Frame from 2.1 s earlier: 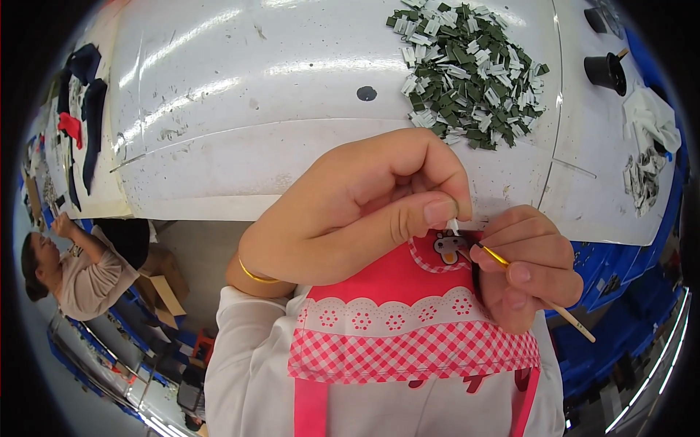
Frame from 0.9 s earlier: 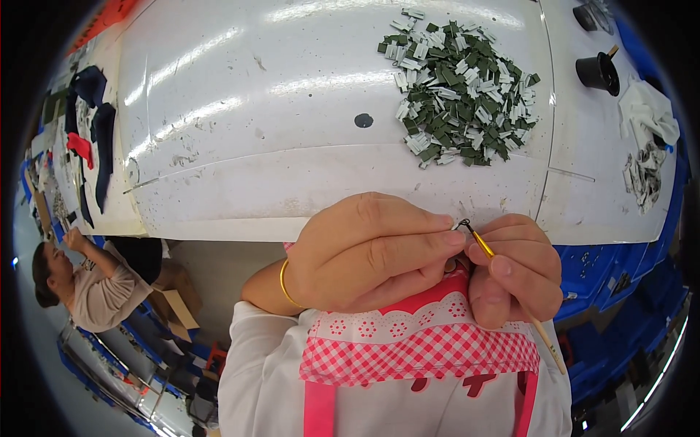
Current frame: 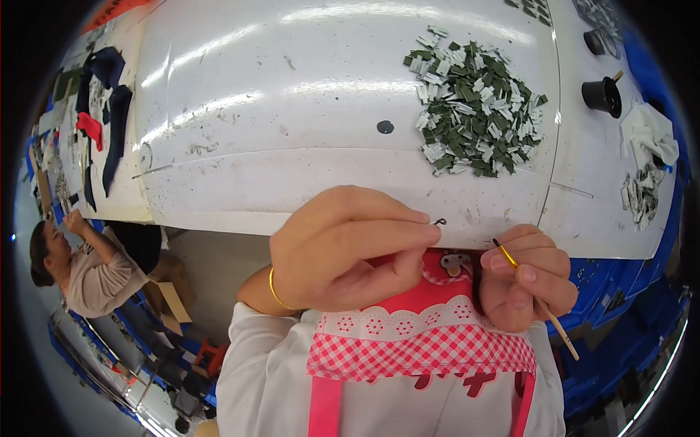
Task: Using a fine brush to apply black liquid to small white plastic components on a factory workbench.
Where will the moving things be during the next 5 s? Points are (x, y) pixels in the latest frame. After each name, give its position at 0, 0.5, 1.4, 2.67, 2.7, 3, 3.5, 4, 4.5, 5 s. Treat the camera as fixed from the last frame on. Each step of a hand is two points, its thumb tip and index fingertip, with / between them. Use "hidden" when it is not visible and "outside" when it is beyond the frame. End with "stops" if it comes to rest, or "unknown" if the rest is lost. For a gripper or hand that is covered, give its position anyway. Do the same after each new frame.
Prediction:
fine wooden paintbrush with gold ferrule: (536, 297) (543, 297) (542, 299) (491, 305) (491, 305) (495, 305) (567, 305) (561, 301) stops
small white and green plastic component: (437, 223) (422, 233) (388, 255) (419, 245) (418, 245) (419, 242) (356, 156) outside outside outside
left hand: (407, 239)/(428, 228) (304, 325)/(297, 349) (372, 251)/(376, 245) (394, 233)/(403, 236) (394, 233)/(403, 236) (395, 231)/(404, 232) (341, 165)/(350, 146) outside outside outside
right hand: (518, 294)/(527, 275) (525, 275)/(524, 266) (520, 285)/(523, 270) (458, 289)/(446, 286) (458, 289)/(446, 286) (463, 291)/(448, 288) (552, 288)/(556, 277) (537, 264)/(551, 263) stops

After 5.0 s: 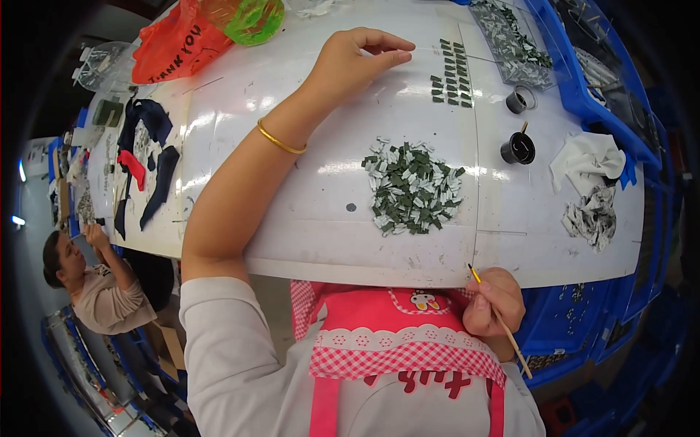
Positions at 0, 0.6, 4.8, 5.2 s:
fine wooden paintbrush with gold ferrule: (501, 320) (498, 319) (501, 292) (504, 292)
left hand: (406, 59)/(407, 56) (428, 76)/(419, 77) unknown
right hand: (477, 293)/(482, 287) (476, 290)/(478, 284) (477, 261)/(476, 257) (481, 261)/(478, 257)

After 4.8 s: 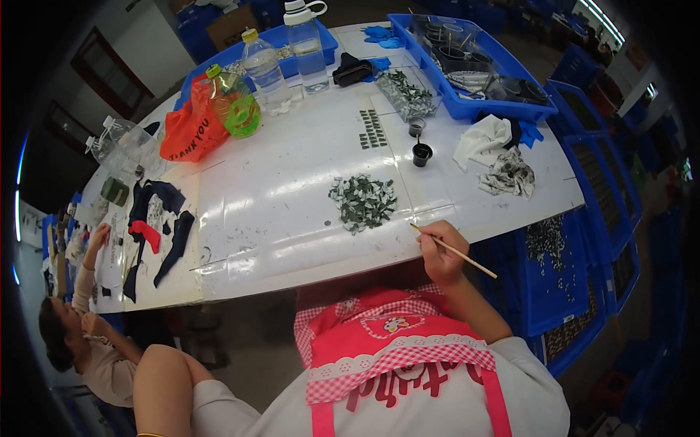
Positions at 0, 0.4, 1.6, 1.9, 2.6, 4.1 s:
fine wooden paintbrush with gold ferrule: (454, 250) (457, 250) (510, 121) (469, 134) (465, 138) (413, 251)
right hand: (426, 236)/(422, 231) (428, 236)/(423, 231) (489, 119)/(480, 114) (448, 145)/(440, 144) (442, 154)/(435, 154) (397, 259)/(390, 247)

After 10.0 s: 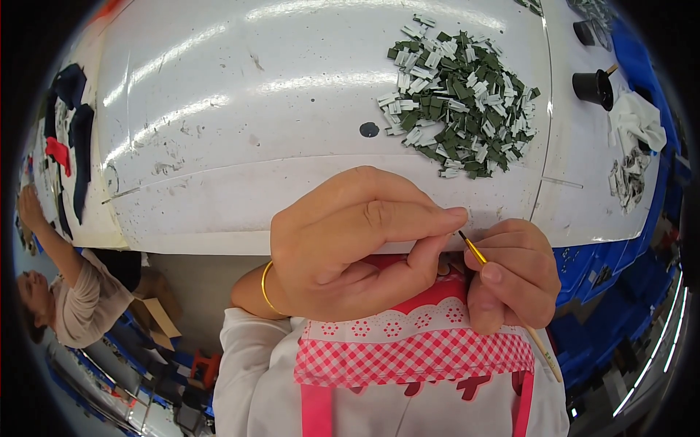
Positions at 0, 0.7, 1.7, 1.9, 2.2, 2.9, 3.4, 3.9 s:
fine wooden paintbrush with gold ferrule: (514, 305) (511, 305) (511, 303) (513, 303) (516, 301) (520, 306) (515, 304) (536, 299)
small white and green plastic component: hidden hidden (463, 223) (464, 223) (464, 223) (462, 231) (460, 230) (443, 226)
left hand: (413, 236)/(453, 221) (412, 237)/(452, 224) (413, 240)/(441, 235) unknown

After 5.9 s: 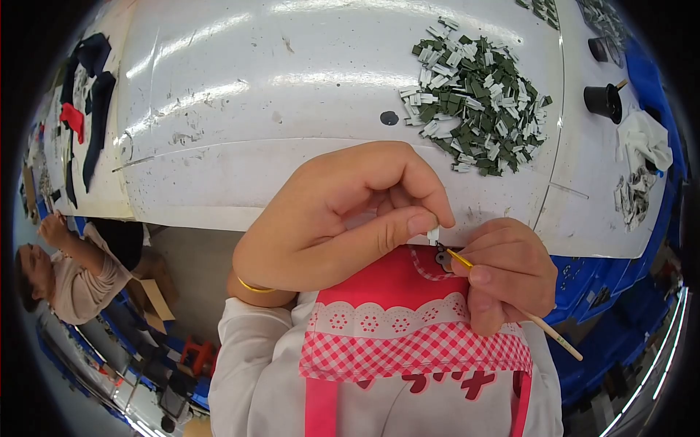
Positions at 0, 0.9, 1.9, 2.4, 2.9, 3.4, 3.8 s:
fine wooden paintbrush with gold ferrule: (512, 302) (530, 297) (505, 301) (526, 301) (513, 309) (516, 306) (525, 302)
small white and green plastic component: hidden (450, 213) (445, 225) (446, 239) (445, 249) (446, 248) (447, 243)
right hand: (472, 285)/(463, 276) (497, 287)/(507, 272) (460, 283)/(466, 261) (496, 296)/(504, 281) (473, 304)/(482, 290) (480, 297)/(485, 281) (496, 302)/(505, 283)

